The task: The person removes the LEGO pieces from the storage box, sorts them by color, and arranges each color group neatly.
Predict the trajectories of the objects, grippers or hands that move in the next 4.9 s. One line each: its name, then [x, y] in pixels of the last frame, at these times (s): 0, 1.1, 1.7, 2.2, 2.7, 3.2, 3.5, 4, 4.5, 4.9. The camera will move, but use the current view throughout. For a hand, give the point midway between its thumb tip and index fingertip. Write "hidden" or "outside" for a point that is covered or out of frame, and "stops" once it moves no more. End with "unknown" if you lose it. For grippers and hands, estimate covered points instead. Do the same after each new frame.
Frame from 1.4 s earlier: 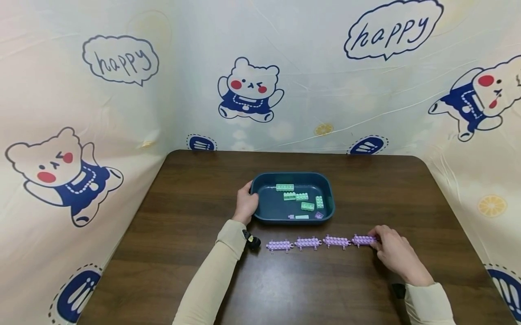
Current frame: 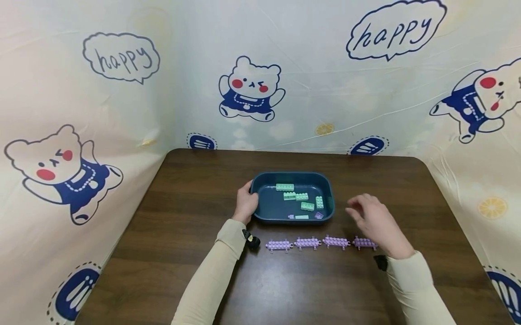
small purple LEGO brick: [318, 215] hidden hidden hidden hidden [339, 201] [349, 209] [379, 220] [392, 232] [391, 239]
right hand: [342, 208] [306, 212] [305, 211] [304, 205] [309, 199] [328, 202] [338, 210] [365, 224] [379, 234] [379, 240]

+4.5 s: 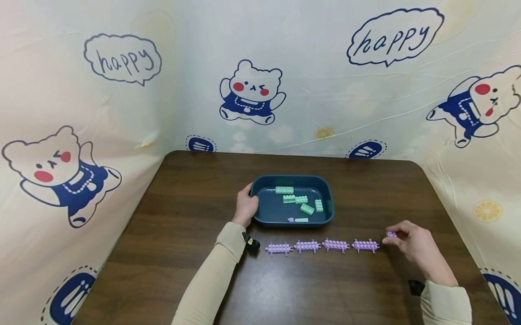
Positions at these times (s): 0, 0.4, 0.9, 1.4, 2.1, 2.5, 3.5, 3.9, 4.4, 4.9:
small purple LEGO brick: [392, 235] [390, 241] [386, 243] [383, 244] stops
right hand: [378, 237] [379, 242] [378, 245] [375, 246] [378, 241] [342, 205] [276, 217] [279, 220] [279, 215] [282, 213]

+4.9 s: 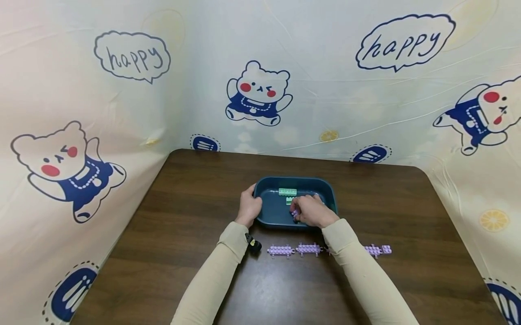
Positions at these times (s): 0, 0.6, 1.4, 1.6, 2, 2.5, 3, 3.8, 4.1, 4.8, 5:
small purple LEGO brick: [295, 213] [303, 204] [376, 220] [392, 230] [400, 240] [401, 246] [396, 248] stops
right hand: [286, 214] [295, 206] [368, 222] [384, 232] [393, 241] [394, 247] [388, 249] [388, 250] [385, 226] [302, 213] [302, 213]

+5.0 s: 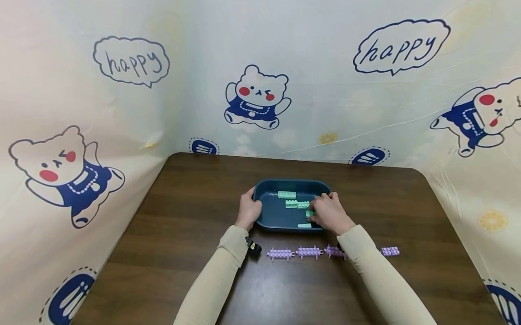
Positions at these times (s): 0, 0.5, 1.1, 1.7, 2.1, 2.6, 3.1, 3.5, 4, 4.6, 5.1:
mint green LEGO brick: [310, 214] [311, 207] [312, 208] [309, 213] [303, 221] [285, 253] [278, 269] stops
right hand: [301, 216] [302, 209] [302, 209] [298, 216] [292, 226] [275, 256] [268, 273] [268, 273] [270, 263] [299, 224] [295, 218]

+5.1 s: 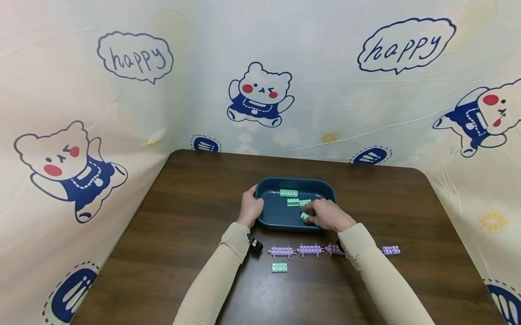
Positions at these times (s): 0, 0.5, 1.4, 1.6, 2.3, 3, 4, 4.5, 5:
mint green LEGO brick: [305, 217] [303, 216] [303, 212] [303, 213] [310, 211] [307, 242] [302, 262] stops
right hand: [297, 216] [294, 216] [294, 215] [296, 215] [303, 213] [300, 246] [294, 266] stops

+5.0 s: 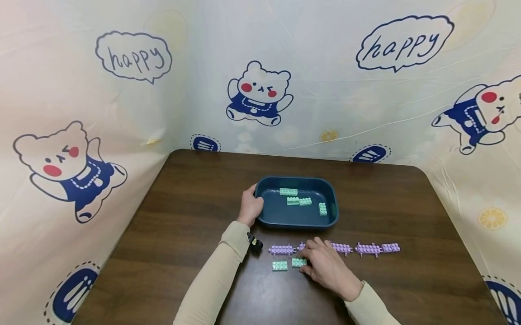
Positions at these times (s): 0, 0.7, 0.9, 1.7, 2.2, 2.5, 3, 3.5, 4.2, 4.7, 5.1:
mint green LEGO brick: [322, 209] [322, 209] [322, 209] [319, 208] [317, 207] [317, 205] [319, 202] [326, 215] [323, 253] [323, 262] [322, 261]
right hand: [292, 266] [291, 266] [299, 249] [313, 210] [313, 207] [313, 208] [311, 203] [317, 218] [315, 255] [314, 264] [313, 264]

